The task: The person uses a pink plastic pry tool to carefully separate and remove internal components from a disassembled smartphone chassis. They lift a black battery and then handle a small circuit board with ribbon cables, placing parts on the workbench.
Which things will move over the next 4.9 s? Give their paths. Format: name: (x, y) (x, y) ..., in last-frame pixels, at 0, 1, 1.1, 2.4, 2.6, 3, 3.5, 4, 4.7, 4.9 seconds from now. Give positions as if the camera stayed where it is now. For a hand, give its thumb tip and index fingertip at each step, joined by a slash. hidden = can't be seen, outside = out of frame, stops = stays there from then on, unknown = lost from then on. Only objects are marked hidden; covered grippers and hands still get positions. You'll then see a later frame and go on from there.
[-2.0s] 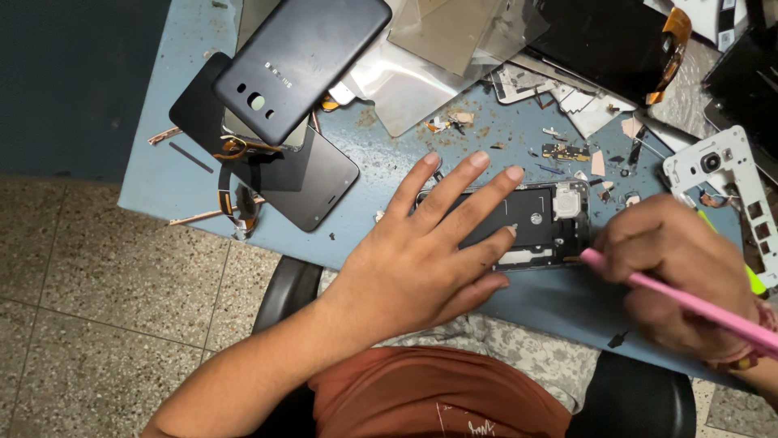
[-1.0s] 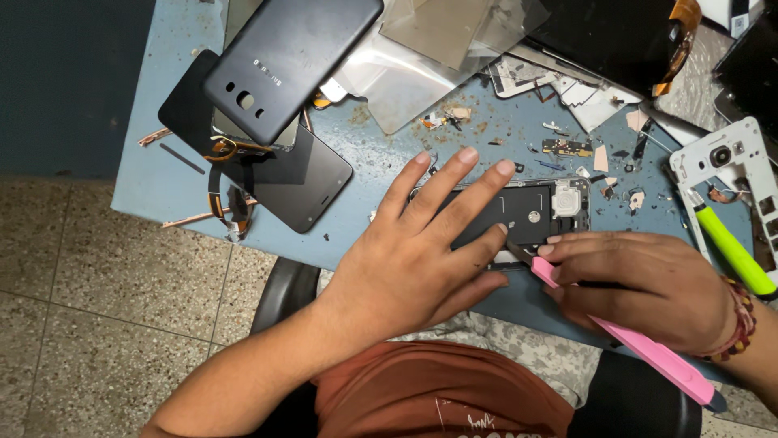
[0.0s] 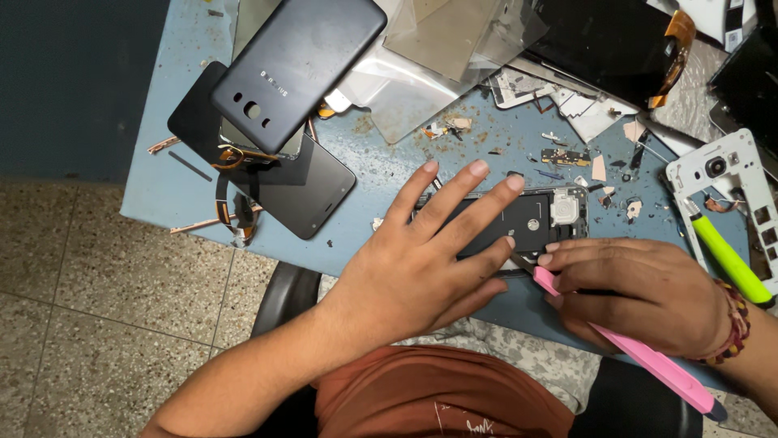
pink utility knife: (617, 337) (610, 332) (610, 332) (602, 343) (602, 342) (591, 333) (590, 333) (601, 336) (605, 337) (608, 340)
right hand: (564, 318)/(562, 301) (566, 319)/(560, 297) (565, 318)/(560, 298) (562, 306)/(552, 292) (560, 307)/(552, 291) (558, 313)/(549, 296) (550, 310)/(552, 299) (557, 312)/(557, 299) (564, 309)/(556, 297) (563, 308)/(559, 294)

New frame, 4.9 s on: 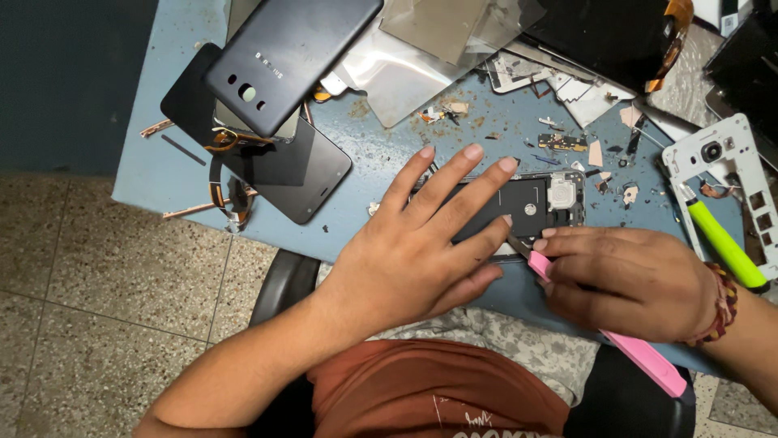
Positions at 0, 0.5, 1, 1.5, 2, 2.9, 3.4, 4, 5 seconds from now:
pink utility knife: (604, 328) (604, 318) (600, 309) (599, 304) (601, 303) (614, 209) (616, 205) (613, 206) (601, 239)
left hand: (498, 273)/(497, 225) (499, 274)/(501, 226) (498, 272)/(492, 228) (492, 257)/(482, 205) (486, 248)/(476, 213) (490, 242)/(481, 213) (491, 241)/(482, 213) (489, 244)/(479, 213) (493, 249)/(479, 228)
right hand: (560, 297)/(556, 283) (553, 289)/(558, 277) (552, 283)/(553, 271) (543, 276)/(552, 268) (542, 274)/(554, 269) (543, 211)/(554, 196) (545, 206)/(556, 191) (544, 208)/(556, 193) (552, 248)/(565, 220)

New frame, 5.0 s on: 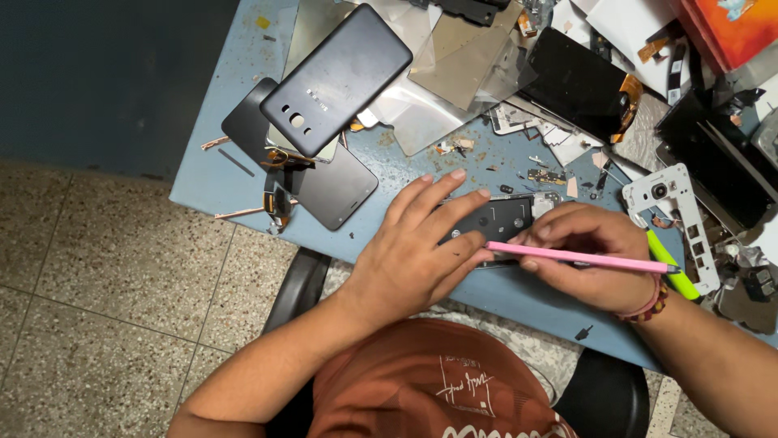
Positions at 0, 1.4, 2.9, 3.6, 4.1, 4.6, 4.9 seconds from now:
pink utility knife: (576, 258) (509, 219) hidden hidden hidden hidden hidden
left hand: (487, 261)/(475, 243) (476, 241)/(469, 221) (487, 258)/(479, 232) stops
right hand: (535, 264)/(547, 240) (525, 233)/(513, 213) (521, 239)/(509, 216) (521, 233)/(513, 210) (526, 231)/(514, 207) (524, 230)/(512, 208) (521, 234)/(508, 210)

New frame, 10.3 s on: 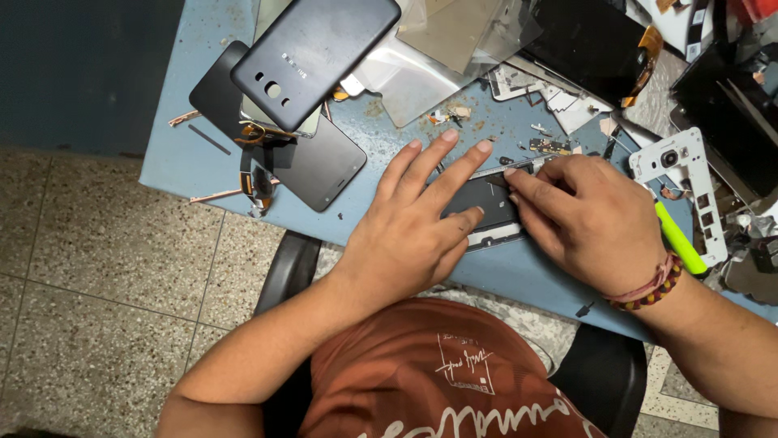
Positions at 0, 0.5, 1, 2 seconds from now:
left hand: (466, 233)/(471, 217) (465, 230)/(455, 228) (469, 229)/(467, 219) (365, 342)/(369, 312)

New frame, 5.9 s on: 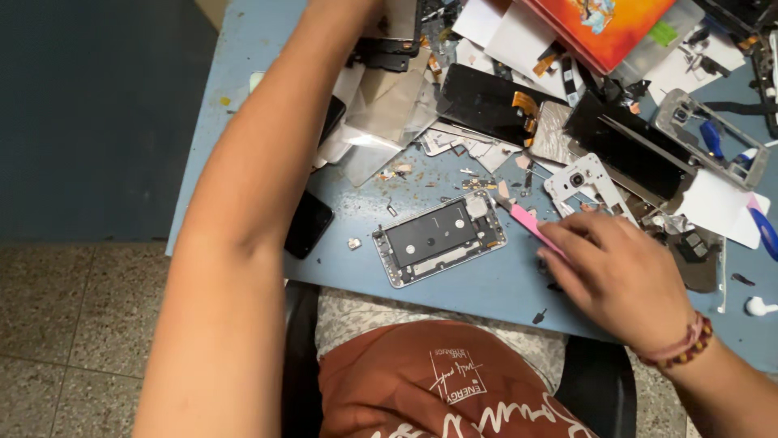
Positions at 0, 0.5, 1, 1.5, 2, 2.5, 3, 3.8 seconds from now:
open smartphone chassis with black panel: (439, 238) (439, 238) (439, 238) (474, 233) (460, 232) stops
small circuit board with ribbon cables: hidden hidden (452, 77) (462, 238) (472, 236) (461, 232) (460, 236) (467, 244)
right hand: (545, 259)/(545, 232) (559, 299)/(559, 270) (493, 275)/(490, 241) (491, 264)/(487, 199) (486, 259)/(489, 228) (485, 243)/(483, 232) (483, 248)/(483, 238) (490, 254)/(491, 244)

